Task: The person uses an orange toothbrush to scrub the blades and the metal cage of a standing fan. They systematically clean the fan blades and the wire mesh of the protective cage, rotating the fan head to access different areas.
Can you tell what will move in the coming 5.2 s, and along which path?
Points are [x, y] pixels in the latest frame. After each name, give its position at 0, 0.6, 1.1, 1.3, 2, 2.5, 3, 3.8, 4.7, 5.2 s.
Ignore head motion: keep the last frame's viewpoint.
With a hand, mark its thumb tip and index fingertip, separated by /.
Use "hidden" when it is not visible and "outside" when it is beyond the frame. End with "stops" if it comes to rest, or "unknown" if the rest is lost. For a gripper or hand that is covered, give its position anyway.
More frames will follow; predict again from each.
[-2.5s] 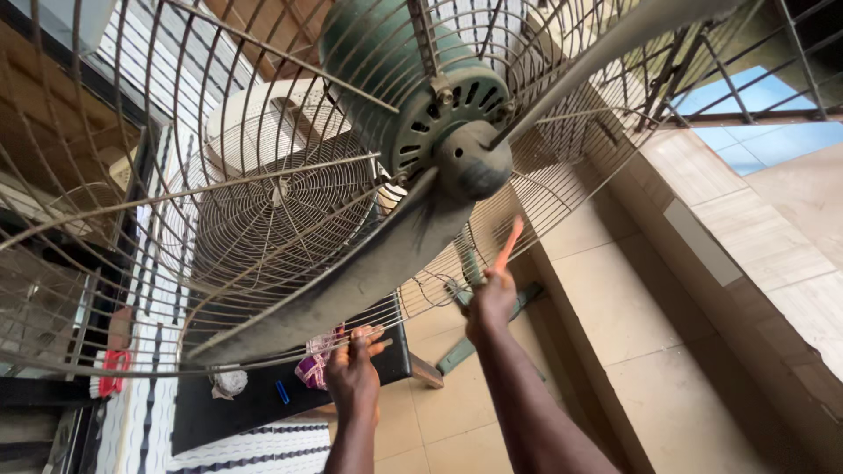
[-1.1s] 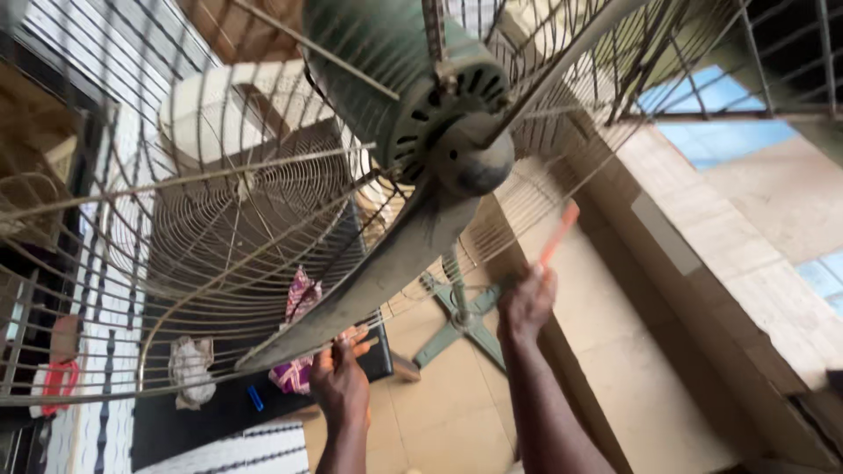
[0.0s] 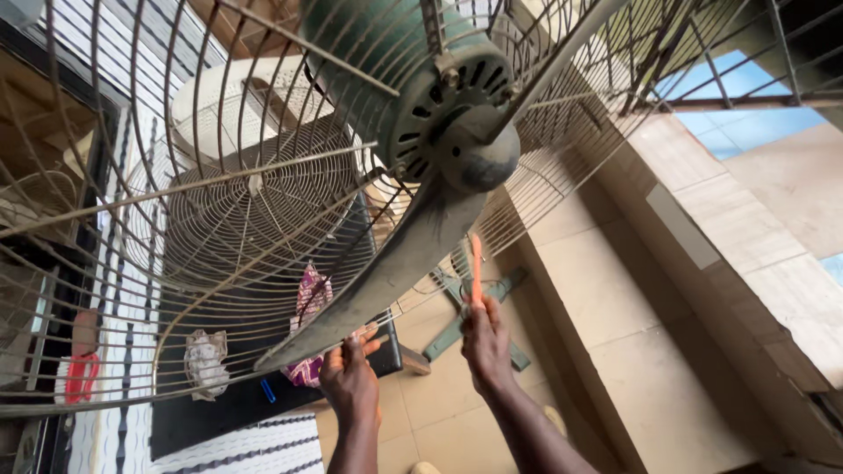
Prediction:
orange toothbrush: [476, 271] [486, 228] [485, 210] [488, 209] [442, 283] [473, 227] [485, 219] [485, 225] [442, 260] [454, 252]
green standing fan with wire cage: [458, 129] [464, 122] [472, 115] [470, 110] [477, 117] [486, 121] [482, 129] [473, 125] stops
left hand: [352, 337]/[362, 332] [352, 336]/[363, 336] [352, 338]/[364, 336] [353, 338]/[363, 336] [348, 333]/[361, 336] [350, 332]/[359, 331] [344, 329]/[355, 327] stops
right hand: [476, 304]/[464, 302] [501, 256]/[492, 246] [524, 216]/[515, 206] [521, 215]/[512, 204] [486, 275]/[472, 272] [499, 233]/[489, 222] [529, 231]/[518, 194] [543, 237]/[519, 192] [463, 269]/[462, 260] [482, 258]/[478, 234]

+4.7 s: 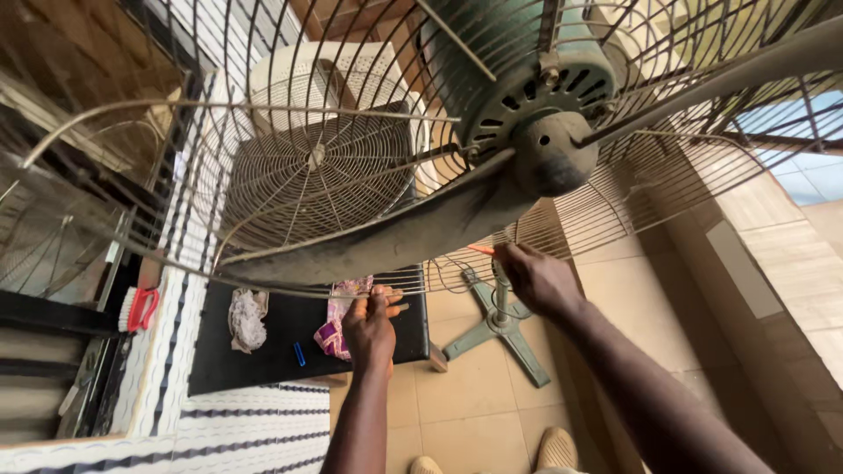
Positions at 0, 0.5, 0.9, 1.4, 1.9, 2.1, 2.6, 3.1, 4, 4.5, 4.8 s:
orange toothbrush: [487, 252] [500, 246] [456, 286] [452, 305] [540, 291] [666, 279] [637, 262] [553, 279] [548, 270] [570, 245] [583, 203]
green standing fan with wire cage: [540, 124] [546, 125] [547, 127] [557, 122] [547, 123] [547, 127] [524, 146] [526, 149] [545, 144] stops
left hand: [378, 288]/[388, 289] [380, 293]/[390, 293] [379, 292]/[391, 293] [384, 293]/[393, 294] [384, 297]/[392, 296] [392, 292]/[395, 291] [452, 288]/[456, 288] [452, 284]/[455, 281] [443, 274]/[451, 274] [439, 273]/[448, 276] [435, 274]/[445, 276]
right hand: [507, 264]/[506, 255] [528, 257]/[528, 233] [487, 307]/[480, 304] [480, 334]/[472, 334] [556, 314]/[556, 314] [655, 315]/[647, 307] [634, 295]/[627, 289] [585, 301]/[579, 295] [569, 297]/[567, 286] [600, 270]/[595, 256] [607, 216]/[594, 199]

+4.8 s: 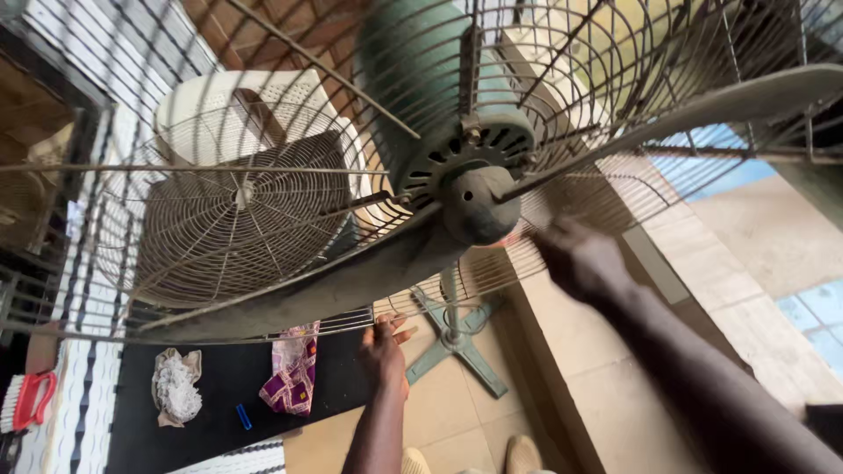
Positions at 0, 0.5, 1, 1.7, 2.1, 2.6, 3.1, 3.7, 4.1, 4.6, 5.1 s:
orange toothbrush: [514, 238] [510, 252] [534, 268] [542, 215] [543, 234] [551, 240] [551, 244] [544, 219] [514, 281] [503, 286] [487, 293]
green standing fan with wire cage: [470, 179] [481, 180] [480, 181] [466, 182] [458, 176] [455, 178] [462, 176] [473, 177] [474, 171] [497, 161] [501, 170]
left hand: [381, 318]/[391, 317] [380, 312]/[392, 312] [381, 310]/[393, 313] [375, 311]/[387, 310] [375, 306]/[387, 307] [378, 301]/[387, 309] [376, 304]/[384, 306] [376, 305]/[386, 305] [377, 304]/[387, 308] [382, 300]/[392, 304] [385, 303]/[396, 311]
right hand: [537, 249]/[523, 234] [546, 260]/[537, 248] [566, 273]/[549, 254] [600, 235]/[577, 212] [585, 243]/[570, 221] [597, 252]/[581, 230] [598, 252]/[607, 253] [591, 243]/[580, 217] [557, 286]/[545, 270] [542, 297]/[532, 287] [518, 324]/[511, 316]

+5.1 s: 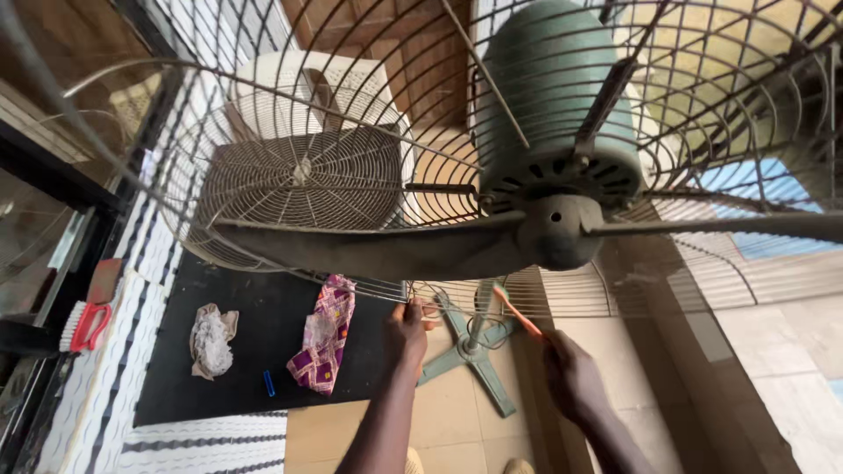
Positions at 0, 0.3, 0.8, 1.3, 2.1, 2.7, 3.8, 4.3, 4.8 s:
orange toothbrush: [520, 316] [519, 322] [552, 322] [511, 288] [486, 301] [462, 311] [577, 342] [579, 317] [547, 321]
left hand: [417, 302]/[426, 313] [412, 307]/[421, 310] [413, 305]/[421, 310] [408, 300]/[416, 307] [411, 302]/[414, 311] [392, 293]/[392, 297] [386, 302]/[393, 302] stops
right hand: [547, 354]/[541, 344] [533, 350]/[528, 345] [543, 346]/[532, 343] [500, 321]/[499, 313] [514, 311]/[510, 300] [489, 333]/[484, 334] [551, 361]/[542, 358] [570, 350]/[558, 350] [564, 354]/[549, 353]

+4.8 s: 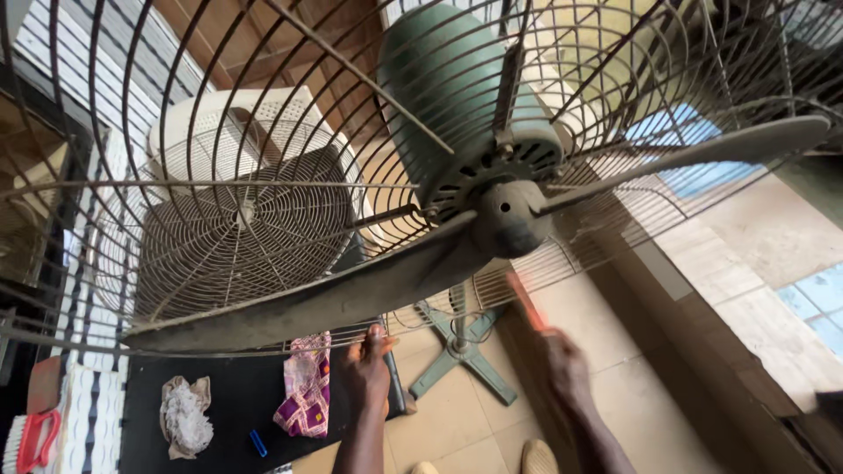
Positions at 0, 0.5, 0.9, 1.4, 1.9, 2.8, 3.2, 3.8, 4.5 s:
orange toothbrush: [527, 304] [499, 323] [573, 310] [542, 381] [560, 399] [605, 374] [633, 233] [628, 249] [647, 281]
left hand: [373, 329]/[382, 330] [377, 330]/[384, 332] [378, 334]/[384, 338] [537, 346]/[532, 346] [559, 374]/[542, 384] [563, 346]/[562, 352] [471, 311]/[480, 305] [493, 313]/[482, 309] [509, 304]/[506, 305]
right hand: [550, 332]/[537, 333] [533, 339]/[524, 340] [571, 339]/[556, 340] [557, 405]/[545, 413] [580, 424]/[577, 438] [612, 395]/[607, 400] [651, 263]/[638, 258] [650, 280]/[640, 270] [680, 299]/[675, 294]

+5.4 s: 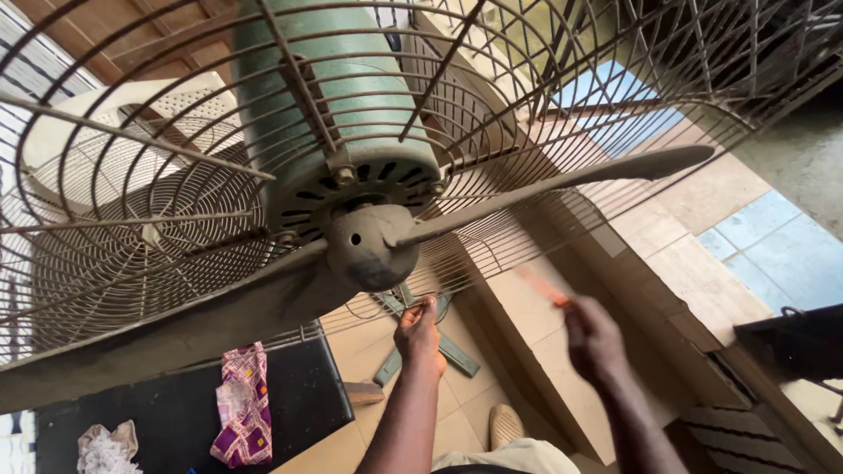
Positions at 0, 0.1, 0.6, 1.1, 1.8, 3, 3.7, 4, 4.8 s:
orange toothbrush: [545, 288] [616, 269] [583, 263] [675, 227] [540, 263] [480, 257] [442, 245] [515, 212] [484, 211]
green standing fan with wire cage: [358, 215] [353, 212] [347, 209] [348, 200] [342, 200] [344, 200] [346, 197] [345, 193] [352, 196]
left hand: [431, 299]/[430, 301] [428, 299]/[426, 299] [428, 296]/[426, 301] [425, 296]/[423, 299] [423, 299]/[421, 300] [366, 306]/[369, 304] [368, 311]/[377, 307] stops
right hand: [567, 309]/[562, 302] [612, 295]/[597, 296] [586, 304]/[581, 293] [659, 269]/[652, 252] [559, 278]/[548, 268] [485, 271]/[481, 267] [452, 262]/[448, 253] [491, 245]/[485, 240] [466, 250]/[454, 253]

